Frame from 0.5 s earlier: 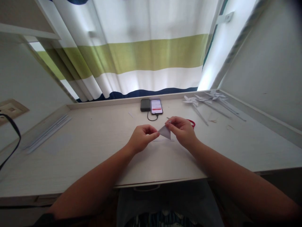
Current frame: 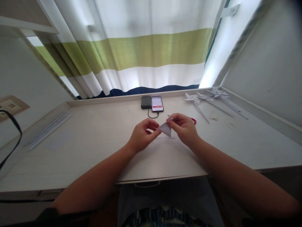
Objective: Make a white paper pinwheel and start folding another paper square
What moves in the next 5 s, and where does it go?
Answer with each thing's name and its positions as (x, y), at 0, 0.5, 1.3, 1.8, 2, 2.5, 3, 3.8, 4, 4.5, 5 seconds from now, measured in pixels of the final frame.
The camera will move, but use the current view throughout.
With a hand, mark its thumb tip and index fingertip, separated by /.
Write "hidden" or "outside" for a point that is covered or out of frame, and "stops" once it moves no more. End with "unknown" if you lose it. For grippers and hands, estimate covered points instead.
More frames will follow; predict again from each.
folded white paper triangle: (166, 129) (165, 125) (164, 127) (165, 128) (165, 131) (158, 135) (157, 128) stops
left hand: (162, 131)/(158, 128) (162, 133)/(160, 128) (162, 134)/(160, 132) (162, 136)/(160, 135) (163, 137)/(162, 133) (159, 128)/(157, 128) (151, 121)/(148, 122) (151, 119)/(149, 121) (151, 119)/(149, 121) (150, 119)/(148, 122) (148, 118)/(152, 123)
right hand: (167, 123)/(168, 122) (162, 128)/(161, 131) (162, 129)/(162, 133) (162, 129)/(163, 134) (162, 131)/(164, 137) (160, 138)/(168, 142) (163, 130)/(165, 133) (165, 122)/(166, 130) (166, 121)/(167, 129) (167, 122)/(170, 131) (167, 123)/(171, 131)

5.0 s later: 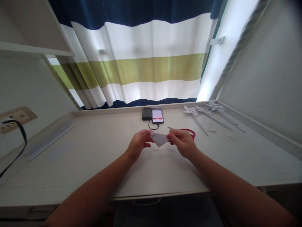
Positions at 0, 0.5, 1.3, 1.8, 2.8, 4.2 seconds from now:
left hand: (149, 131)/(153, 135) (153, 133)/(154, 136) (162, 145)/(160, 147) (163, 146)/(163, 145) (162, 147)/(160, 147) (160, 142)/(156, 144)
right hand: (167, 135)/(171, 144) (167, 136)/(172, 144) (166, 136)/(171, 144) (161, 142)/(163, 145) (161, 141)/(165, 146) (163, 141)/(167, 146)

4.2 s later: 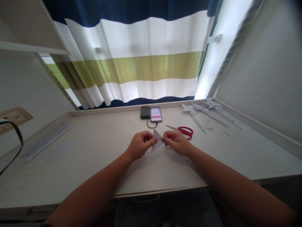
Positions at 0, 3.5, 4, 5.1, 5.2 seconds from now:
folded white paper triangle: (157, 141) (159, 138) (156, 130) (159, 136) (159, 135)
left hand: (158, 140)/(155, 142) (158, 190)/(163, 172) (161, 128)/(159, 127) (152, 126)/(151, 128) (152, 126)/(151, 127)
right hand: (162, 139)/(165, 144) (166, 135)/(167, 138) (161, 127)/(162, 130) (163, 133)/(165, 137) (161, 136)/(164, 138)

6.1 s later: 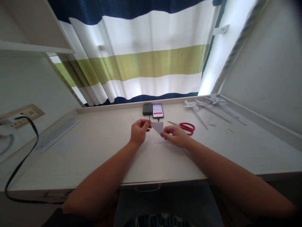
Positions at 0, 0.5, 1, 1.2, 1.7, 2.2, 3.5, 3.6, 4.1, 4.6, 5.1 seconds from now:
folded white paper triangle: (159, 127) (160, 128) (161, 127) (159, 133) (159, 137) (164, 132) (132, 131) (128, 127) (122, 125) (123, 116) (148, 112)
left hand: (151, 121)/(151, 123) (155, 125)/(154, 126) (156, 130)/(154, 132) (157, 129)/(157, 130) (160, 132)/(158, 134) (158, 132)/(157, 134) (176, 164)/(178, 159) (174, 161)/(177, 157) (164, 136)/(165, 123) (137, 117)/(148, 116) (144, 120)/(149, 117)
right hand: (161, 135)/(164, 138) (163, 135)/(165, 138) (166, 128)/(169, 134) (166, 133)/(168, 138) (163, 138)/(170, 141) (165, 129)/(170, 135) (134, 128)/(139, 130) (130, 126)/(133, 128) (121, 125)/(125, 126) (127, 117)/(127, 123) (151, 110)/(151, 117)

